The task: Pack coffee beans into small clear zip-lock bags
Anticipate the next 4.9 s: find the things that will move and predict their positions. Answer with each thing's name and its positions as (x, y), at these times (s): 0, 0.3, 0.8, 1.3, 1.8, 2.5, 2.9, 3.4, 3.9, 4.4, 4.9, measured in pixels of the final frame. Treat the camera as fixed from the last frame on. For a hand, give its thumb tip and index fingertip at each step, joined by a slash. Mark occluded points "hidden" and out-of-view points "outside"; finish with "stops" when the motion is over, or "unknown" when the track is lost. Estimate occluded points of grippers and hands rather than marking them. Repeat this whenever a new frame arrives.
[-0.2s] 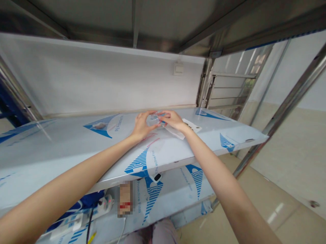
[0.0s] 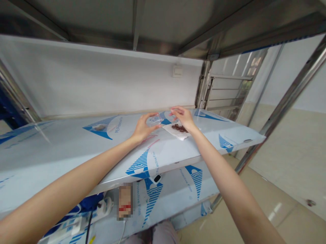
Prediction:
right hand: (171, 111)/(169, 110) (182, 125)/(182, 125) (183, 130)/(182, 131) (177, 121)/(177, 122) (162, 119)/(162, 120) (188, 131)/(187, 132) (184, 126)/(184, 127) (160, 119)/(160, 119) (178, 118)/(176, 118) (175, 127)/(175, 127) (171, 123)/(171, 124)

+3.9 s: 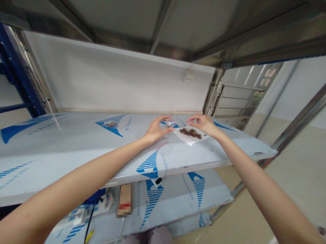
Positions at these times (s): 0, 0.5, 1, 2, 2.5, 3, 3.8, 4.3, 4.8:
right hand: (188, 123)/(186, 122) (184, 131)/(183, 131) (181, 127)/(180, 128) (188, 133)/(186, 132) (190, 135)/(190, 135) (178, 121)/(178, 120) (188, 128)/(188, 128) (185, 125)/(186, 126) (175, 120)/(173, 121)

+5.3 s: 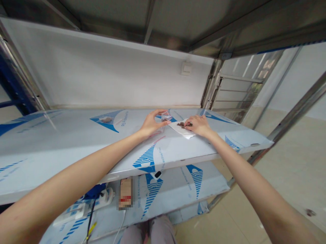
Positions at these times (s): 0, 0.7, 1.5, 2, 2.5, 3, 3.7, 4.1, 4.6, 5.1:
small clear zip-lock bag: (165, 118) (165, 118) (164, 116) (160, 112) (160, 119) (161, 123) (160, 127) (151, 118) (117, 118) (116, 120)
left hand: (170, 122)/(168, 112) (170, 122)/(168, 112) (170, 121)/(167, 112) (160, 108)/(158, 104) (158, 109)/(158, 109) (160, 111)/(160, 113) (163, 114)/(164, 115) (152, 104)/(152, 107) (120, 112)/(121, 108) (159, 123)/(160, 119)
right hand: (185, 127)/(185, 127) (186, 127)/(184, 128) (168, 112)/(165, 114) (165, 111)/(165, 112) (167, 112)/(167, 107) (166, 113)/(168, 106) (164, 117)/(167, 104) (167, 112)/(169, 102) (160, 132)/(156, 119) (163, 125)/(158, 118)

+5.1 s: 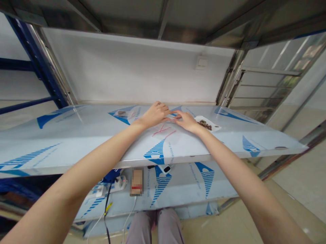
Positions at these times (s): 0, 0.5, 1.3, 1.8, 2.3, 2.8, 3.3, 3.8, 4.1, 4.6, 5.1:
left hand: (169, 118)/(170, 115) (169, 119)/(168, 123) (162, 113)/(162, 115) (167, 115)/(167, 116) (167, 115)/(167, 115) (171, 115)/(168, 117) (174, 121)/(168, 120) (173, 123)/(169, 123) (173, 120)/(172, 125) (169, 120)/(168, 122) (167, 116)/(170, 115)
right hand: (173, 121)/(169, 114) (176, 119)/(171, 109) (180, 110)/(178, 105) (172, 115)/(176, 124) (173, 113)/(177, 125) (172, 114)/(173, 123) (171, 117)/(171, 123) (172, 121)/(171, 126) (174, 123)/(174, 129) (176, 122)/(178, 127) (177, 121)/(174, 122)

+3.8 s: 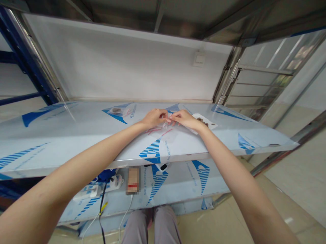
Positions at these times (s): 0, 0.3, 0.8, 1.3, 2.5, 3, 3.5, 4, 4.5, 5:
small clear zip-lock bag: (168, 123) (167, 123) (170, 119) (170, 116) (172, 117) (171, 117) (172, 119) (185, 113) stops
left hand: (170, 120)/(166, 121) (170, 118)/(169, 122) (166, 117)/(164, 120) (164, 114)/(167, 112) (174, 126)/(177, 114) (177, 122)/(177, 111) (179, 125)/(181, 114) (193, 116)/(185, 102) (192, 116)/(181, 98) (191, 117)/(183, 102)
right hand: (169, 119)/(167, 124) (171, 121)/(171, 126) (174, 120)/(175, 124) (174, 119)/(171, 120) (170, 120)/(167, 109) (196, 114)/(193, 107) (198, 125)/(199, 126) (195, 105)/(193, 106) (194, 105)/(191, 107) (202, 122)/(203, 123)

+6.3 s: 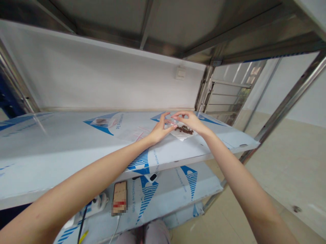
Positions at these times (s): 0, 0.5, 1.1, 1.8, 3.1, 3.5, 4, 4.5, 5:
left hand: (177, 126)/(170, 114) (175, 125)/(169, 114) (176, 126)/(169, 114) (175, 124)/(168, 113) (175, 125)/(170, 114) (174, 124)/(168, 113) (171, 121)/(166, 112) (171, 122)/(166, 112) (173, 124)/(167, 113)
right hand: (174, 117)/(172, 118) (182, 129)/(180, 129) (176, 117)/(176, 118) (180, 128)/(177, 127) (170, 121)/(169, 121) (177, 123)/(176, 123) (176, 127)/(176, 128) (174, 118)/(174, 118) (174, 115)/(172, 117)

